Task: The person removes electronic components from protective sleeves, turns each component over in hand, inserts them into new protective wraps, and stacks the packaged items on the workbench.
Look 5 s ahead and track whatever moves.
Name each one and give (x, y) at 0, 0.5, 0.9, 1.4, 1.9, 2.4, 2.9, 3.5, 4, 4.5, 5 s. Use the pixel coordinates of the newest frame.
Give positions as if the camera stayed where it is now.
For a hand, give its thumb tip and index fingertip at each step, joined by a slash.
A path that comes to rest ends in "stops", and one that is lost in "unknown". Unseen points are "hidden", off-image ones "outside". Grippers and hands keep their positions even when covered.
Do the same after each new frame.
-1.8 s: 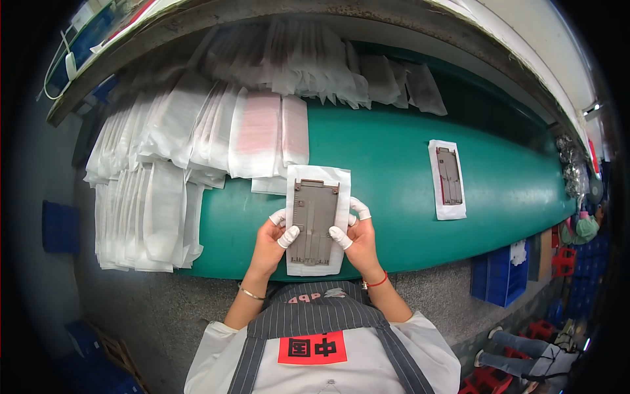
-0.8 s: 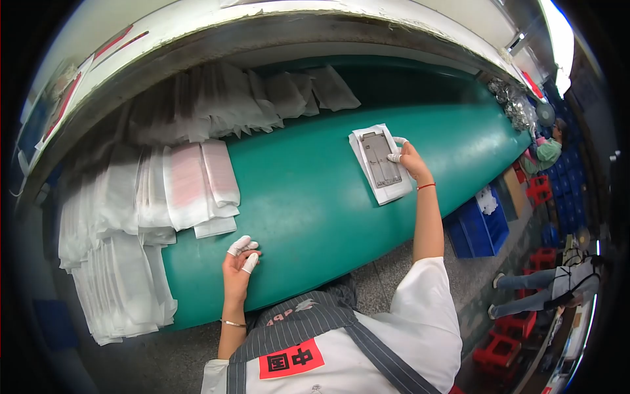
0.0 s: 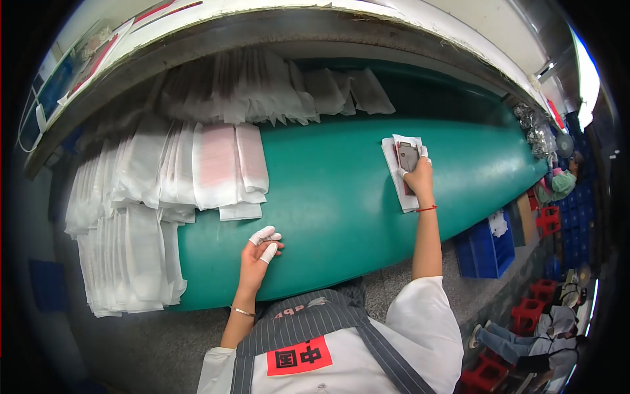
red and gray plastic panel: (217, 158) (217, 158) (217, 158) (237, 189) (253, 233) (336, 202) (290, 228) (281, 234) (257, 220) (272, 224) (273, 225)
white protective sleeve: (217, 166) (217, 166) (217, 166) (236, 191) (233, 226) (279, 252) (294, 260) stops
right hand: (399, 170)/(423, 151) (396, 183)/(426, 156) (298, 176)/(307, 145) (255, 202)/(242, 196) (303, 229)/(275, 225) (377, 186)/(371, 178) (299, 201)/(303, 187) (291, 221)/(304, 192) (295, 224)/(293, 212) (295, 235)/(292, 230) (296, 235)/(293, 230)

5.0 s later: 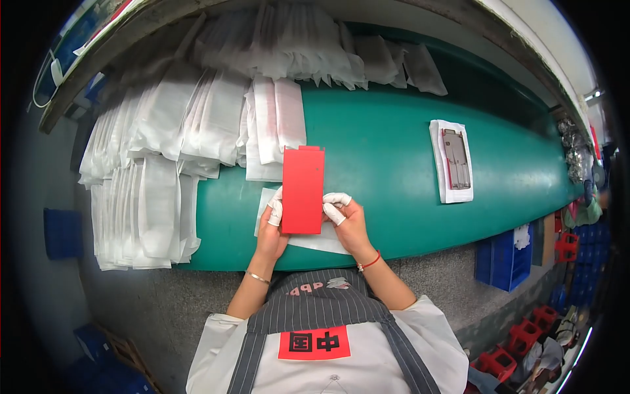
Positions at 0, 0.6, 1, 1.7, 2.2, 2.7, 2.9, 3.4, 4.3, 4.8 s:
red and gray plastic panel: (302, 191) (305, 192) (319, 192) (308, 194) (266, 195) (262, 198) (259, 199) (251, 205) (314, 203) (310, 204)
white protective sleeve: (313, 238) (313, 238) (313, 238) (313, 238) (330, 230) (336, 205) (335, 201) (333, 208) (333, 160) (329, 159)
left hand: (278, 202)/(287, 186) (284, 207)/(291, 188) (303, 206)/(314, 190) (300, 217)/(314, 193) (246, 195)/(299, 186) (242, 199)/(299, 190) (240, 200)/(298, 191) (237, 208)/(301, 199) (300, 215)/(291, 186) (301, 217)/(299, 195)
right hand: (326, 206)/(324, 201) (322, 210)/(322, 192) (321, 213)/(317, 191) (326, 213)/(314, 202) (327, 214)/(331, 206) (345, 202)/(361, 170) (347, 199)/(361, 168) (348, 197)/(360, 175) (332, 211)/(347, 182) (330, 213)/(345, 181)

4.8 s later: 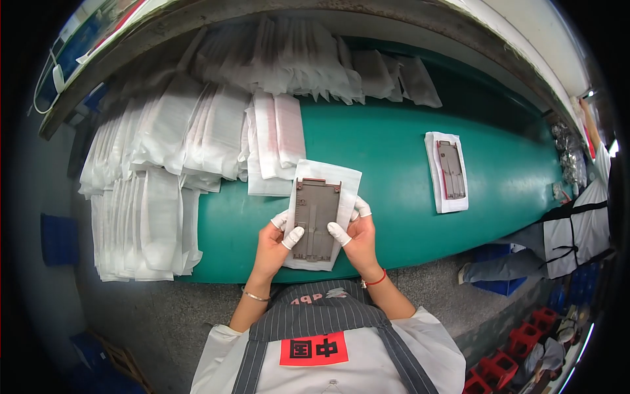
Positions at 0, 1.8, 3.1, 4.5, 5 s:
red and gray plastic panel: (315, 220) (456, 160) (454, 169) stops
white protective sleeve: (330, 175) (456, 140) (448, 136) stops
red and gray plastic panel: (289, 126) (289, 126) (297, 184) (320, 217) (307, 193)
white protective sleeve: (289, 131) (289, 131) (291, 194) (323, 265) (323, 265)
left hand: (303, 230)/(300, 209) (308, 231)/(309, 211) (298, 192)/(309, 168) (312, 240)/(309, 218) (296, 222)/(280, 196)
right hand: (331, 226)/(345, 195) (449, 178)/(454, 173) (332, 241)/(328, 232) (342, 190)/(340, 179) (322, 216)/(323, 195)

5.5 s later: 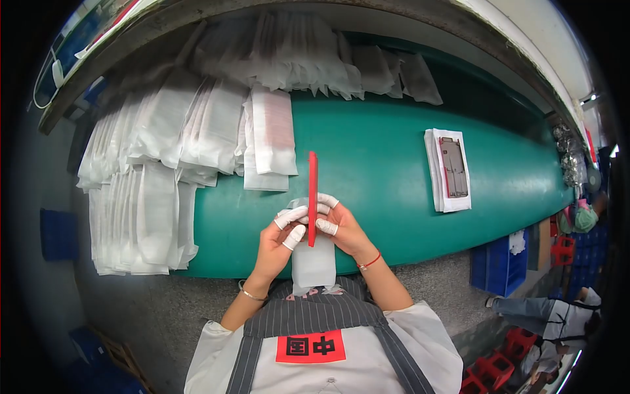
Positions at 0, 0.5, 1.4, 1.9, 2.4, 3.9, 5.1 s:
red and gray plastic panel: (312, 198) (303, 203) (263, 211) (258, 215) (265, 225) (304, 225) (452, 165)
white protective sleeve: (314, 260) (314, 260) (296, 252) (316, 207) (318, 207) (306, 184) (452, 136)
left hand: (302, 228)/(304, 208) (300, 220)/(285, 191) (228, 206)/(281, 194) (221, 214)/(278, 196) (228, 237)/(284, 210) (290, 227)/(287, 208) (295, 228)/(281, 199)
right hand: (319, 221)/(313, 196) (327, 221)/(321, 201) (323, 242)/(311, 235) (337, 209)/(342, 188) (339, 206)/(344, 191) (318, 230)/(328, 199) (459, 160)/(466, 150)

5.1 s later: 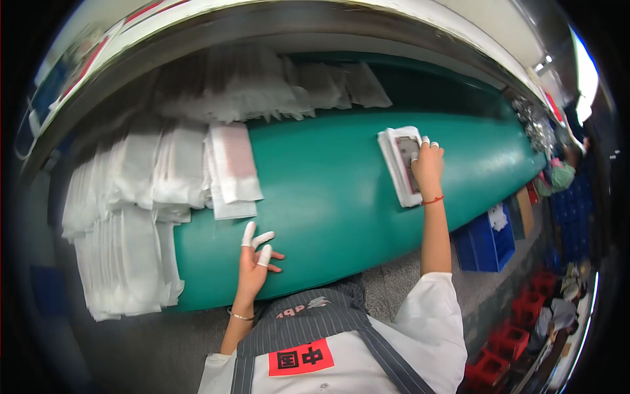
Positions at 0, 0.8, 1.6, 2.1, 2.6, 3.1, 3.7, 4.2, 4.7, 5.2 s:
red and gray plastic panel: (235, 153) (266, 205) (335, 201) (281, 231) (273, 225) (270, 227) (273, 224) (268, 228) (243, 230) (240, 231)
white protective sleeve: (235, 163) (260, 214) (255, 245) (270, 260) (270, 260) (270, 260) (270, 260) (270, 260) (276, 266) (293, 226)
left hand: (269, 248)/(251, 223) (225, 191)/(266, 179) (275, 270)/(272, 224) (266, 238)/(259, 218) (252, 234)/(249, 217) (248, 237)/(251, 218) (257, 237)/(255, 222) (264, 243)/(259, 222) (211, 237)/(248, 221) (209, 239)/(245, 221)
right hand: (414, 154)/(419, 142) (273, 243)/(271, 232) (367, 177)/(363, 166) (294, 194)/(287, 189) (291, 223)/(284, 217) (282, 238)/(279, 218) (281, 238)/(281, 215) (279, 234)/(267, 224) (281, 247)/(281, 231) (313, 219)/(326, 189)

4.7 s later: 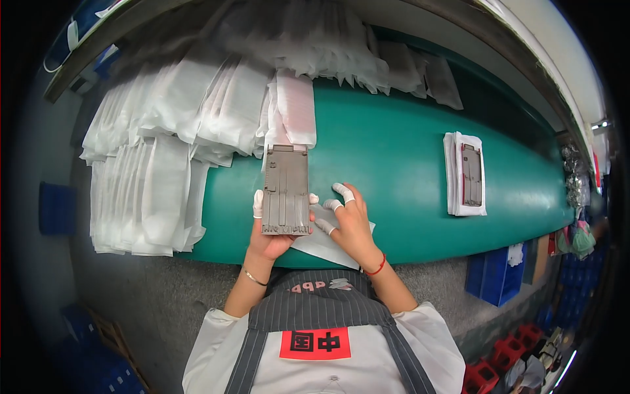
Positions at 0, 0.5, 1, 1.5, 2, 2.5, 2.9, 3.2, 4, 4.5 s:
red and gray plastic panel: (286, 190) (284, 191) (286, 194) (290, 198) (325, 201) (332, 203) (333, 204) (331, 206) (476, 174) (473, 175)
white protective sleeve: (325, 242) (352, 203) (353, 200) (349, 205) (358, 159) (354, 156) (358, 158) (354, 159) (487, 141) (481, 144)
left hand: (254, 191)/(300, 183) (252, 192)/(299, 183) (250, 195)/(303, 186) (254, 201)/(309, 192) (303, 208)/(303, 187) (309, 213)/(304, 187) (314, 217)/(311, 194) (314, 218)/(311, 195) (324, 223)/(325, 199) (324, 223)/(327, 203)
right hand: (325, 219)/(331, 203) (366, 199)/(387, 173) (364, 200)/(388, 171) (362, 199)/(377, 180) (342, 205)/(359, 176) (346, 211)/(363, 174) (348, 212)/(367, 173) unknown

